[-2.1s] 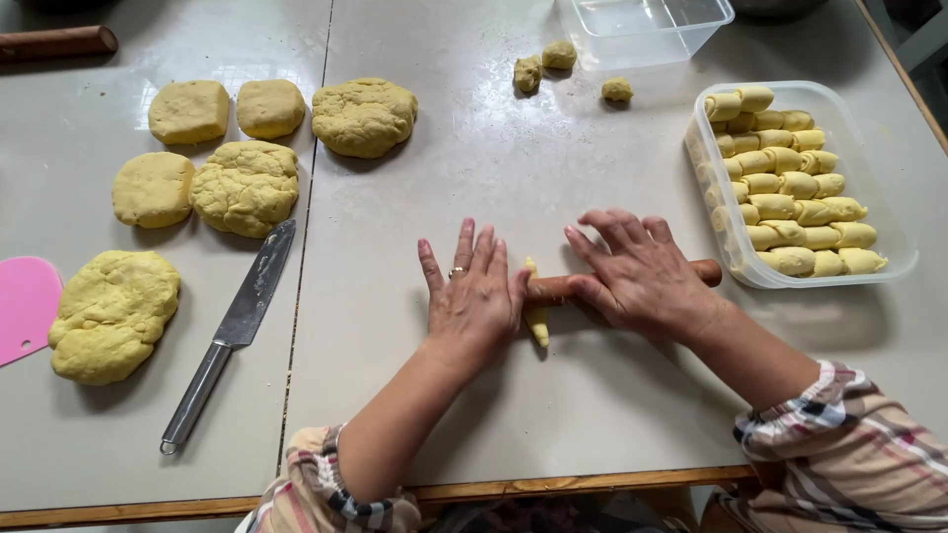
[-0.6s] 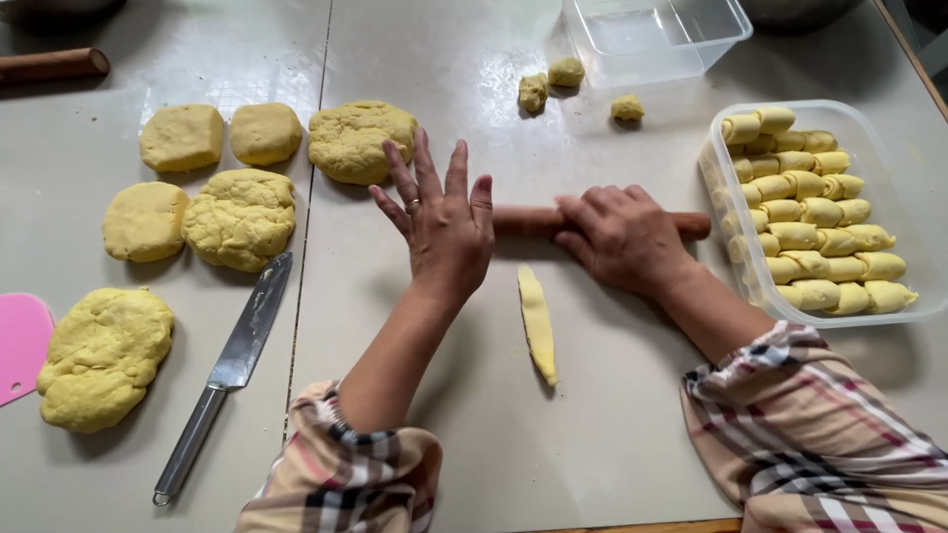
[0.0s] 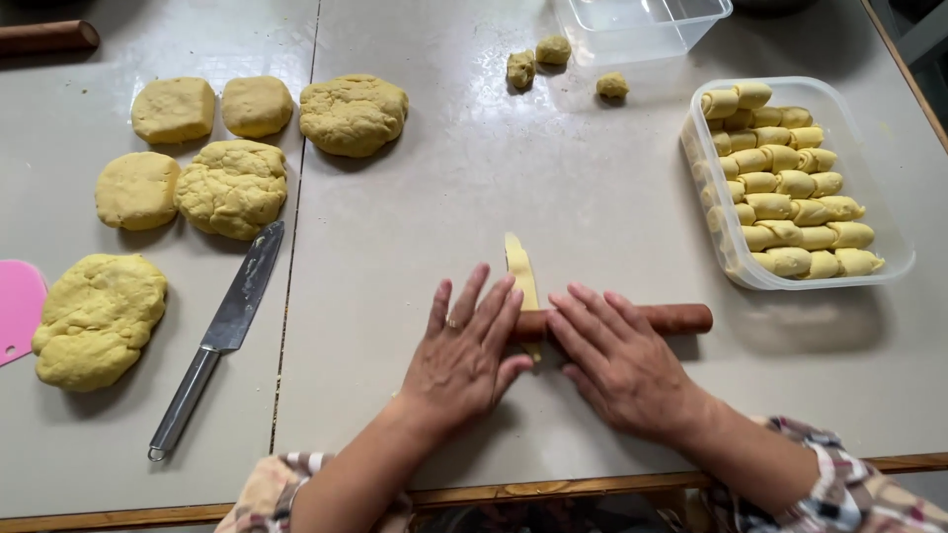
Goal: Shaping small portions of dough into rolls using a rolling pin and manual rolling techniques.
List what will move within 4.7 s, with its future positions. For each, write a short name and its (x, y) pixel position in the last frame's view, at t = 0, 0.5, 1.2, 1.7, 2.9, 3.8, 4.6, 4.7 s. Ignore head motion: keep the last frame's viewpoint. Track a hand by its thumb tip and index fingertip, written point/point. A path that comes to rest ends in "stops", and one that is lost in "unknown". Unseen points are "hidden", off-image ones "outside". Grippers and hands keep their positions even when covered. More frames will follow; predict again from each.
wooden rolling pin: (590, 323) (591, 333) (595, 372) (608, 296) (584, 206) (609, 199) (594, 294) (598, 305)
left hand: (538, 365)/(521, 293) (522, 350)/(507, 288) (515, 450)/(524, 386) (519, 352)/(513, 290) (492, 157)/(461, 123) (551, 272)/(548, 218) (529, 329)/(506, 262) (527, 361)/(508, 289)
right hand: (560, 373)/(542, 316) (558, 334)/(545, 299) (595, 380)/(573, 350) (598, 308)/(572, 272) (534, 140)/(536, 118) (656, 186)/(723, 140) (559, 324)/(548, 279) (570, 349)/(554, 307)

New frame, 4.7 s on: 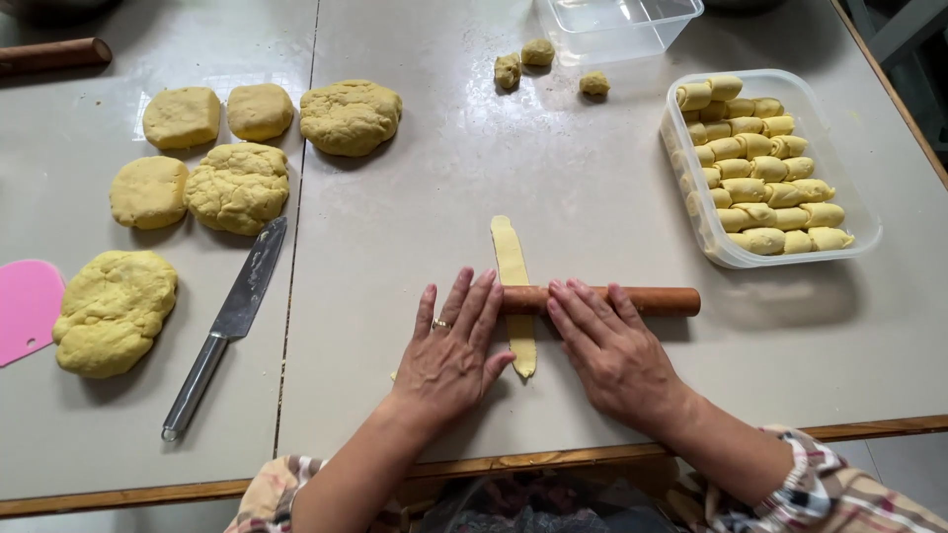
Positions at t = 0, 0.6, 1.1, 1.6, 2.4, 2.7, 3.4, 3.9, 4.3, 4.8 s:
wooden rolling pin: (584, 301) (579, 321) (591, 373) (589, 386) (606, 333) (645, 230) (589, 291) (576, 261) (569, 233) (602, 199)
small yellow dough piece: (515, 298) (512, 295) (514, 306) (514, 310) (517, 318) (517, 318) (513, 311) (517, 317) stops
left hand: (518, 356)/(499, 287) (525, 323)/(496, 270) (525, 427)/(507, 350) (517, 445)/(502, 370) (473, 392)/(474, 337) (476, 264)/(468, 231) (520, 345)/(513, 284) (503, 234)/(468, 189) (503, 203)/(469, 162) (491, 222)/(477, 200)
right hand: (558, 343)/(541, 303) (519, 314)/(520, 271) (540, 419)/(531, 354) (556, 393)/(543, 356) (596, 332)/(577, 291) (623, 220)/(617, 185) (545, 321)/(535, 274) (527, 287)/(519, 260) (522, 231)/(518, 197) (576, 141)/(596, 165)

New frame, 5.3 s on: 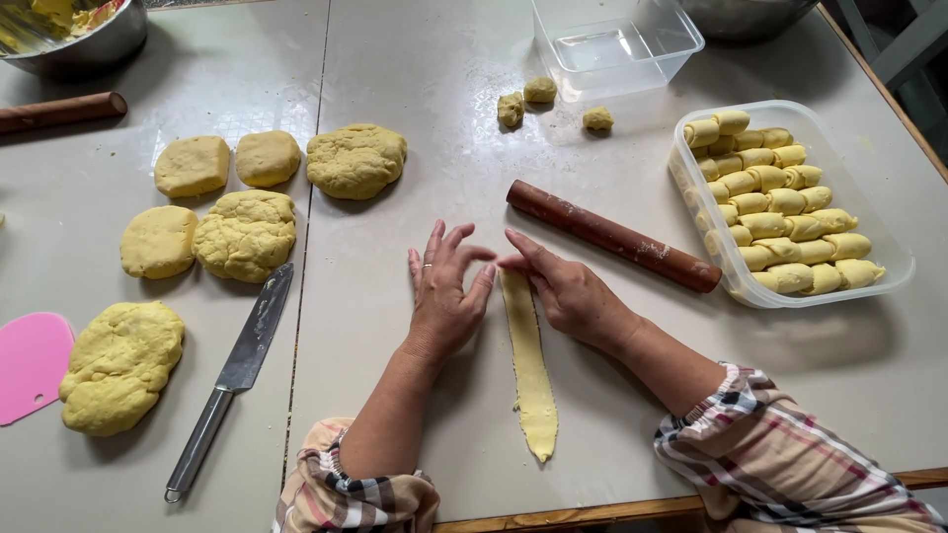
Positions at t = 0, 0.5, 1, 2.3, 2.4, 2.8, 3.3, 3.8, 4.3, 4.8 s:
small yellow dough piece: (527, 360) (526, 360) (526, 360) (531, 369) (532, 371) (533, 380) (537, 393) (534, 416) (533, 419) (528, 454)
left hand: (493, 268)/(497, 261) (495, 272)/(502, 269) (501, 296)/(509, 273) (518, 311)/(515, 304) (519, 321)/(516, 313) (518, 348)/(519, 328) (531, 372)/(524, 353) (469, 387)/(445, 336) (434, 389)/(394, 344) (425, 397)/(378, 354)
right hand: (534, 281)/(507, 229) (534, 283)/(507, 235) (542, 264)/(518, 213) (526, 318)/(526, 308) (525, 326)/(525, 305) (533, 342)/(524, 309) (538, 364)/(520, 318) (530, 414)/(497, 371) (479, 405)/(457, 359) (469, 450)/(452, 394)

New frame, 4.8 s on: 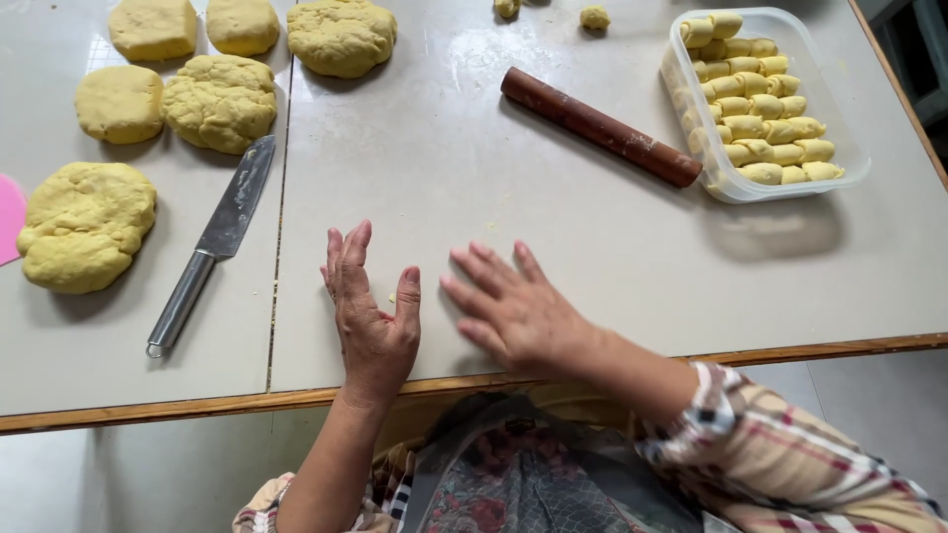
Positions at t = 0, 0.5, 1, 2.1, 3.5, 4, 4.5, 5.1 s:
wooden rolling pin: (600, 127) (600, 127) (600, 127) (600, 127) (600, 127) (600, 127) (624, 169) (658, 216)
small yellow dough piece: (511, 341) (519, 375) (775, 29) (743, 26) stops
small yellow dough piece: (507, 7) (507, 7) (507, 7) (507, 7) hidden hidden (531, 264) (535, 237)
left hand: (416, 273)/(369, 228) (414, 282)/(366, 232) (412, 282)/(359, 237) (470, 94)/(461, 37) (509, 231)/(541, 207) (558, 276)/(576, 299) (514, 225)/(476, 220) (547, 255)/(513, 182)
right hand: (457, 331)/(439, 282) (528, 385)/(522, 356) (766, 49)/(775, 26) (708, 75)/(697, 44) (537, 205)/(510, 126) (609, 200)/(658, 94) (628, 185)/(616, 138) (660, 230)/(645, 185)

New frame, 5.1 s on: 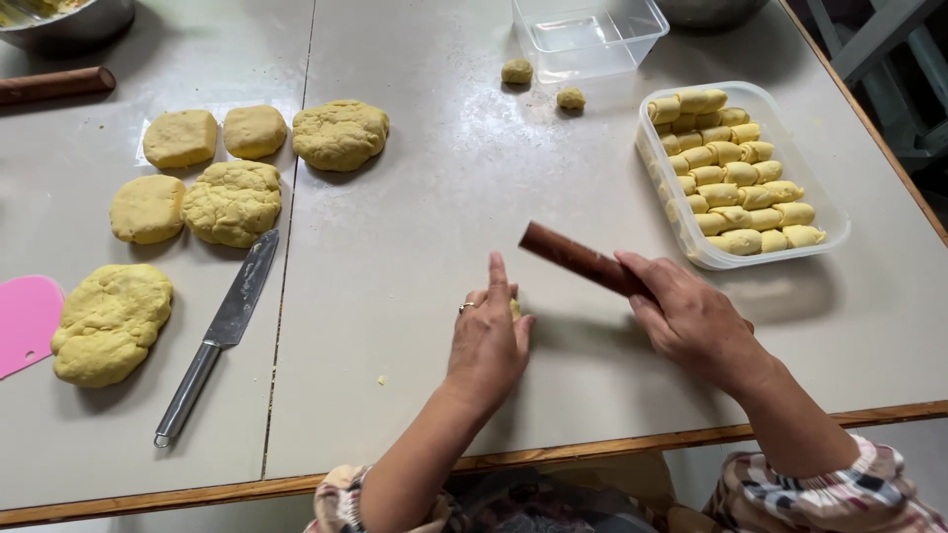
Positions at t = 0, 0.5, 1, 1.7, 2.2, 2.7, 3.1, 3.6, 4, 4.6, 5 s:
wooden rolling pin: (634, 284) (586, 324) (572, 305) (569, 285) (557, 256) (566, 197) (560, 252) (545, 278) (558, 306) (566, 349) (585, 399)
small yellow dough piece: (514, 309) (499, 315) (497, 317) (496, 306) (491, 301) (490, 302) (490, 302) (489, 298) (489, 296) (485, 313) (483, 326)
left hand: (531, 323)/(494, 257) (515, 314)/(491, 257) (493, 271)/(465, 242) (481, 239)/(455, 214) (481, 224)/(464, 208) (429, 155)/(398, 131) (482, 291)/(491, 259) (484, 326)/(491, 288) (503, 294)/(479, 254) (486, 294)/(469, 256) (523, 458)/(484, 374)
right hand: (635, 299)/(618, 256) (559, 331)/(533, 295) (536, 295)/(518, 264) (526, 262)/(511, 245) (508, 254)/(511, 212) (534, 200)/(531, 169) (550, 221)/(566, 226) (580, 268)/(591, 288) (490, 282)/(487, 250) (486, 302)/(476, 259) (502, 449)/(494, 377)

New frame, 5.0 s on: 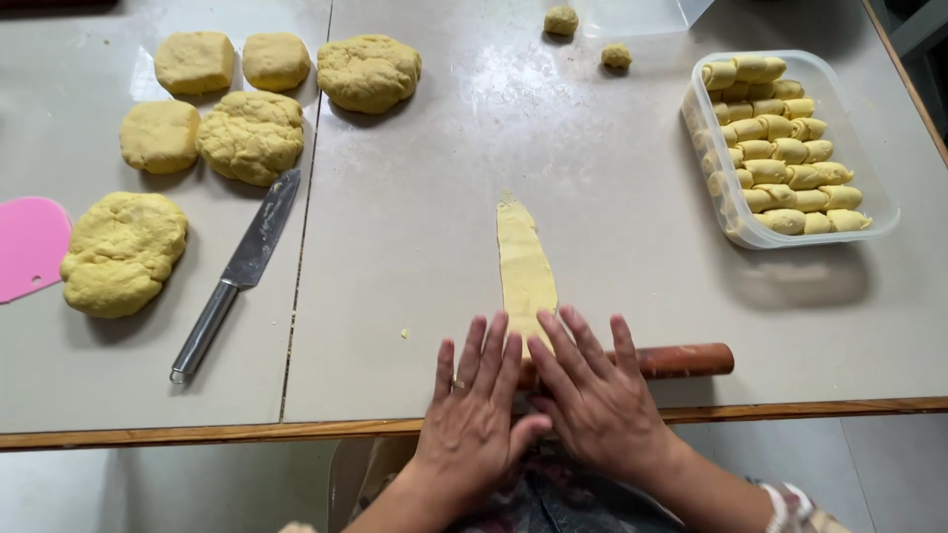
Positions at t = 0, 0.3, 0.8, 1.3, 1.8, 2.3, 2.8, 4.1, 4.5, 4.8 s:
wooden rolling pin: (610, 366) (619, 326) (606, 264) (602, 234) (592, 206) (578, 169) (584, 237) (591, 369) (654, 219) (652, 192)
left hand: (551, 417)/(518, 331) (476, 357)/(457, 267) (535, 238)/(503, 203) (525, 238)/(491, 190) (525, 216)/(493, 175) (478, 112)/(445, 88) (508, 168)/(489, 128) (535, 390)/(512, 321) (477, 252)/(462, 207) (490, 199)/(478, 172)
right hand: (533, 406)/(530, 335) (588, 344)/(584, 302) (539, 246)/(530, 201) (541, 253)/(544, 195) (536, 236)/(533, 179) (537, 158)/(549, 124) (524, 249)/(537, 228) (562, 391)/(561, 333) (634, 236)/(645, 190) (615, 201)/(602, 137)

